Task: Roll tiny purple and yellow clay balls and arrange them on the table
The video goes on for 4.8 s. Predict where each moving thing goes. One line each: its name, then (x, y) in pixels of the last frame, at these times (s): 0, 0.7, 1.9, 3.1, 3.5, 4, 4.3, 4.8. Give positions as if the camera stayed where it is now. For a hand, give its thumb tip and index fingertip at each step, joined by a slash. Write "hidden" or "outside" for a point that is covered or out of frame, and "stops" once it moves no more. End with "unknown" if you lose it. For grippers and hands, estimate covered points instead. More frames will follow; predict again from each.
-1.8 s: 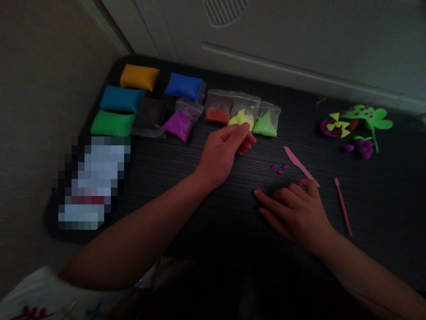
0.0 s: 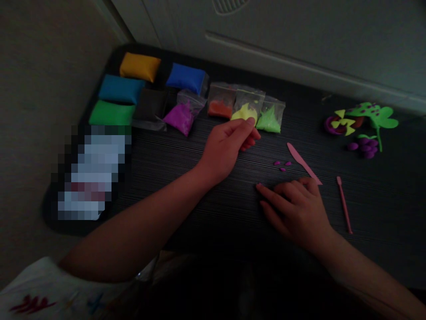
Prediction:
small purple clay piece: (257, 186) (263, 182) (263, 180) (263, 180) (266, 171) stops
tiny purple clay petal: (278, 163) (278, 163) (278, 163) (279, 163) (275, 167) (269, 172) stops
left hand: (253, 118)/(260, 139) (253, 118)/(259, 139) (254, 118)/(260, 140) (264, 185)/(257, 175) (265, 174)/(265, 171) stops
right hand: (268, 203)/(260, 186) (267, 201)/(261, 183) (269, 197)/(268, 185) (281, 167)/(278, 159) (281, 170)/(275, 165) (276, 177)/(270, 171) stops

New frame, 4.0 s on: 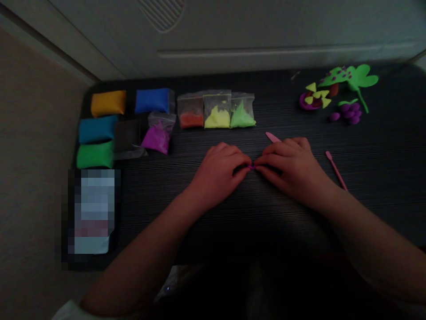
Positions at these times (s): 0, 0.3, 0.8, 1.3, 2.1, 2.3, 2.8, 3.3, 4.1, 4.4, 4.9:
tiny purple clay petal: (268, 160) (268, 160) (268, 160) (268, 160) (268, 160) (268, 160) (260, 168) (257, 168) hidden hidden hidden
tiny purple clay petal: (271, 153) (271, 153) (271, 153) (271, 153) (271, 153) (271, 153) (271, 153) (271, 153) (271, 153) (272, 152) (260, 165)
right hand: (261, 169)/(256, 165) (262, 168)/(257, 164) (261, 170)/(256, 164) (260, 171)/(256, 164) (277, 164)/(274, 155) (274, 165)/(272, 160) (267, 173)/(264, 169) (264, 171)/(261, 167) (278, 161)/(273, 156) (279, 159)/(273, 151) (268, 170)/(263, 165)

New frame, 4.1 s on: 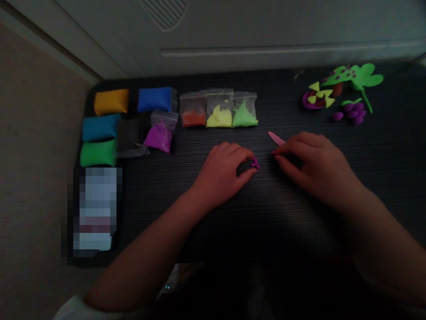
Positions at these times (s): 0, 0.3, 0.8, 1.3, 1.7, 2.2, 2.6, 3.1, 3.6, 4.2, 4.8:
tiny purple clay petal: (274, 152) (274, 152) (262, 164) (260, 164) (260, 165) hidden hidden hidden hidden hidden hidden
right hand: (280, 161)/(275, 156) (281, 159)/(275, 151) (270, 169)/(265, 165) (268, 171)/(264, 166) (267, 170)/(264, 165) (267, 171)/(265, 167) (268, 169)/(264, 166) (268, 169)/(263, 163) (268, 170)/(257, 159) (267, 168)/(257, 162) (265, 171)/(256, 163)

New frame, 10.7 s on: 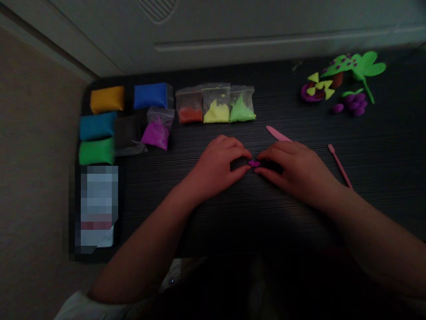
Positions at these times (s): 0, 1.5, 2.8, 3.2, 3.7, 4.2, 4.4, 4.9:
left hand: (250, 167)/(252, 160) (240, 160)/(246, 157) (250, 161)/(254, 155) stops
right hand: (260, 171)/(258, 161) (265, 165)/(255, 155) stops

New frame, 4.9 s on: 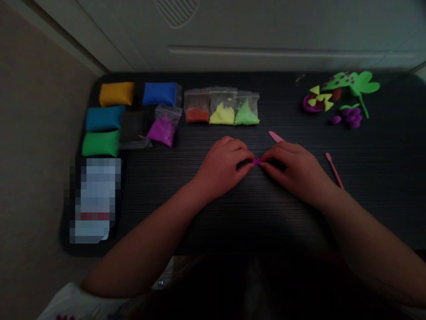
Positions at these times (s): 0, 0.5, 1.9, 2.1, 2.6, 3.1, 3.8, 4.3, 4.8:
left hand: (253, 164)/(254, 160) (252, 166)/(251, 158) (253, 165)/(254, 161) (253, 166)/(254, 159) (251, 163)/(252, 160) (257, 172)/(253, 160) (253, 170)/(253, 160) (252, 170)/(256, 167) (247, 157)/(249, 156)
right hand: (266, 166)/(263, 163) (266, 168)/(262, 160) (264, 167)/(259, 163) (264, 166)/(256, 155) (264, 168)/(259, 160) (264, 168)/(257, 159) (266, 169)/(260, 161) (267, 168)/(263, 166) (264, 169)/(260, 164)

